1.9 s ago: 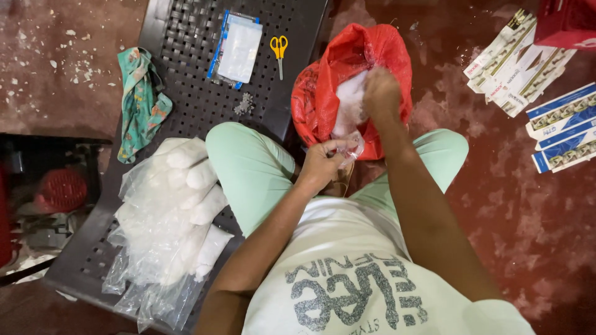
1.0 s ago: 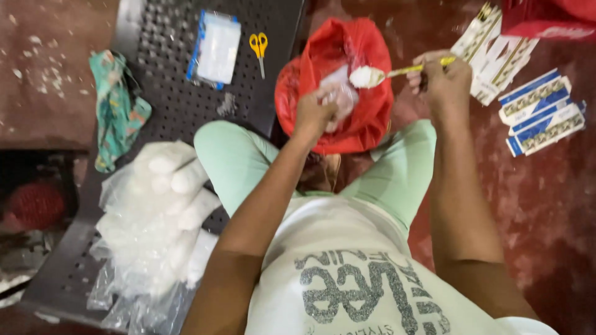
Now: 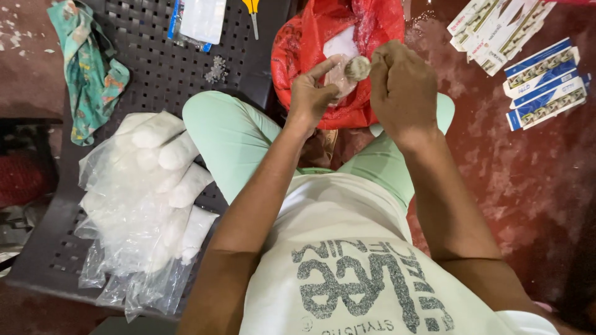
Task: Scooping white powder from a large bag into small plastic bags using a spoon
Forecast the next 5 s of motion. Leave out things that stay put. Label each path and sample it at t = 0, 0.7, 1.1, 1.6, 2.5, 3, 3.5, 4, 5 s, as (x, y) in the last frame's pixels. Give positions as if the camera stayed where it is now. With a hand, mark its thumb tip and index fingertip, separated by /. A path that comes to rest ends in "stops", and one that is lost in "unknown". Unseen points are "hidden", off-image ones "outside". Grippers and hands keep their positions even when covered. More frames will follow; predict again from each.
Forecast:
gold spoon: (365, 66) (368, 37) hidden hidden hidden hidden hidden hidden (387, 31)
small clear plastic bag: (341, 78) (339, 97) (338, 101) (337, 96) (336, 98) (337, 99) (339, 100) (339, 102) (344, 95)
left hand: (334, 93)/(340, 57) (337, 118)/(345, 90) (330, 117)/(340, 91) (327, 116)/(339, 90) (323, 114)/(334, 92) (325, 116)/(338, 94) (334, 115)/(344, 96) (331, 112)/(342, 95) (333, 107)/(355, 89)
right hand: (383, 59)/(376, 66) (393, 20)/(381, 27) (362, 25)/(354, 30) (386, 26)/(372, 37) (357, 27)/(345, 36) (356, 17)/(351, 32) (365, 29)/(370, 33) (345, 41)/(338, 47) (417, 21)/(404, 22)

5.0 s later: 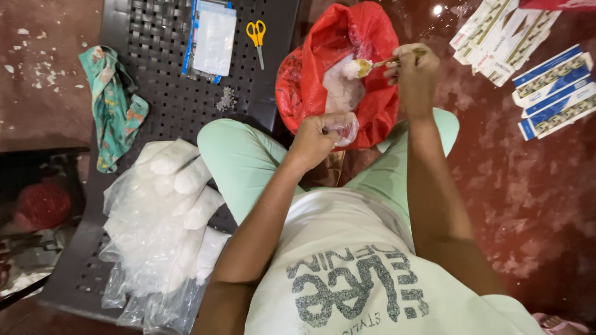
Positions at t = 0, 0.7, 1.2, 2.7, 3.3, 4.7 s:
gold spoon: (380, 63) (376, 68) (386, 103) (356, 58) (346, 68) hidden
small clear plastic bag: (343, 124) (338, 123) (339, 111) (334, 128) stops
left hand: (332, 135)/(353, 117) (329, 139)/(340, 116) (329, 123)/(338, 96) (335, 137)/(335, 118) (331, 139)/(334, 115) (341, 134)/(342, 115)
right hand: (407, 53)/(395, 55) (398, 61)/(392, 60) (405, 79)/(399, 100) (364, 51)/(360, 58) (360, 59)/(356, 63) (362, 63)/(363, 66)

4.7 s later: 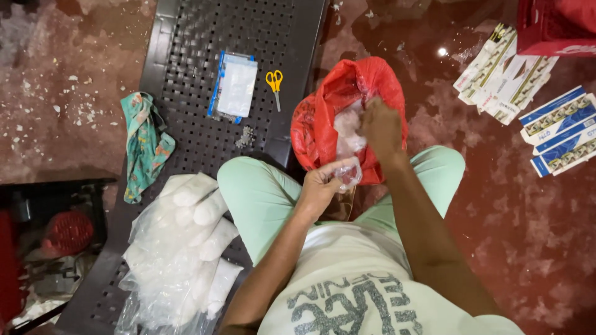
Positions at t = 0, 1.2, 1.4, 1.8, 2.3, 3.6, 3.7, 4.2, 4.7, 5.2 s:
gold spoon: hidden (400, 120) (403, 127) (385, 162) (365, 166) hidden hidden hidden hidden (357, 120)
left hand: (352, 176)/(353, 159) (353, 166)/(360, 157) (347, 167)/(357, 153) (350, 165)/(351, 144) (345, 170)/(353, 145) (340, 179)/(351, 163) (340, 182)/(350, 164) (338, 183)/(350, 164) (339, 186)/(353, 167) (343, 184)/(353, 166)
right hand: (371, 112)/(372, 115) (422, 111)/(413, 115) (433, 116)/(420, 121) (405, 154)/(398, 153) (378, 167)/(373, 165) (356, 108)/(354, 114) (366, 109)/(360, 110) (362, 114)/(357, 121) (367, 111)/(372, 122) (354, 113)/(368, 113)

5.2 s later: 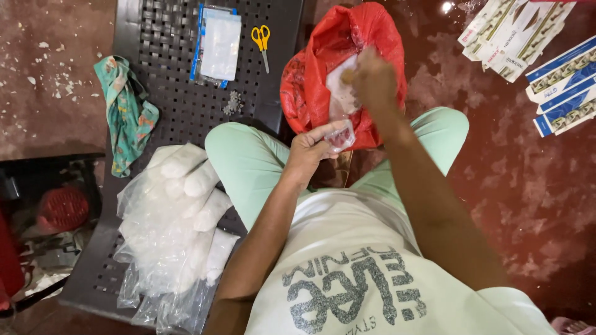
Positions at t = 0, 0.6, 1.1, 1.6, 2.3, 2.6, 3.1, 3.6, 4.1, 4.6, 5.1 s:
gold spoon: (350, 75) (395, 70) (390, 105) (353, 118) (337, 77) (332, 78) (343, 79) (412, 67) (372, 118) (364, 123) (366, 86)
small clear plastic bag: (341, 132) (343, 127) (342, 118) (343, 120) (337, 133) (337, 133) (339, 130) (342, 124) (345, 121) (346, 124) (339, 130)
left hand: (334, 145)/(345, 125) (337, 140)/(345, 117) (340, 132)/(342, 103) (343, 134)/(341, 105) (339, 150)/(343, 126) (342, 148)/(342, 125) (342, 142)/(340, 119) (335, 133)/(339, 110) (339, 134)/(341, 105) (340, 138)/(343, 112) (340, 140)/(343, 120)
right hand: (346, 68)/(363, 67) (423, 54)/(410, 64) (416, 85)/(403, 92) (367, 109)/(368, 114) (358, 57)/(350, 69) (346, 69)/(341, 76) (357, 72)/(348, 76) (445, 57)/(435, 58) (378, 106)/(382, 103) (374, 99)/(380, 107) (372, 61)/(373, 70)

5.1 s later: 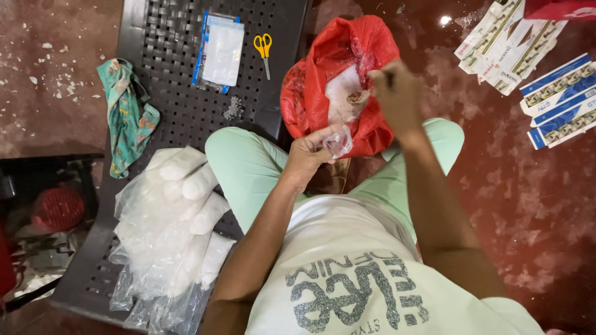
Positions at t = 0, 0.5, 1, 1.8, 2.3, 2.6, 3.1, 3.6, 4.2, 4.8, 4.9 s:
gold spoon: (365, 95) hidden hidden hidden (349, 84) hidden hidden hidden hidden hidden (366, 81)
left hand: (339, 147)/(342, 127) (337, 151)/(339, 126) (337, 152)/(335, 129) (336, 152)/(338, 128) (338, 147)/(342, 123) (334, 144)/(339, 123) (325, 143)/(336, 138) (326, 142)/(339, 134) (326, 138)/(338, 119) (323, 143)/(338, 122) (324, 144)/(336, 123)
right hand: (372, 71)/(372, 79) (356, 77)/(361, 75) (364, 73)/(367, 72) (368, 70)/(370, 74) (351, 78)/(356, 86) (354, 70)/(356, 76) (352, 82)/(350, 83) (358, 78)/(355, 82) (349, 83)/(348, 84) (361, 86)/(358, 85) (378, 78)/(378, 81)

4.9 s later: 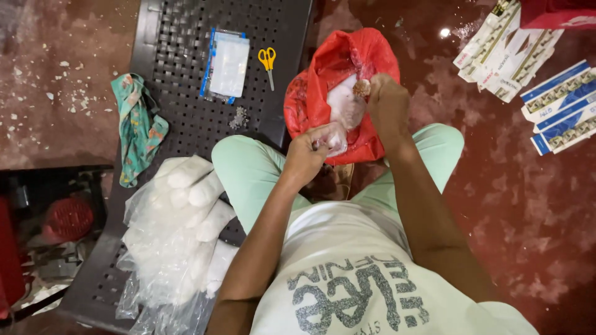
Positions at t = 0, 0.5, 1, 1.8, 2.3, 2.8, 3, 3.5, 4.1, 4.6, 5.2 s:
gold spoon: (365, 87) (368, 91) (408, 104) (337, 132) (365, 99) (349, 97) (343, 96) (349, 91) (359, 83) (342, 94) (365, 81)
left hand: (325, 147)/(336, 126) (327, 146)/(335, 124) (331, 145)/(340, 118) (331, 143)/(336, 117) (339, 155)/(341, 135) (332, 158)/(338, 133) (331, 158)/(337, 133) (331, 154)/(337, 130) (334, 155)/(344, 131) stops
right hand: (377, 84)/(376, 87) (381, 81)/(378, 90) (446, 89)/(429, 93) (342, 145)/(338, 142) (394, 85)/(385, 90) (331, 91)/(331, 98) (350, 86)/(342, 89) (349, 93)/(345, 94) (368, 85)/(363, 84) (350, 96)/(349, 94) (378, 80)/(379, 101)

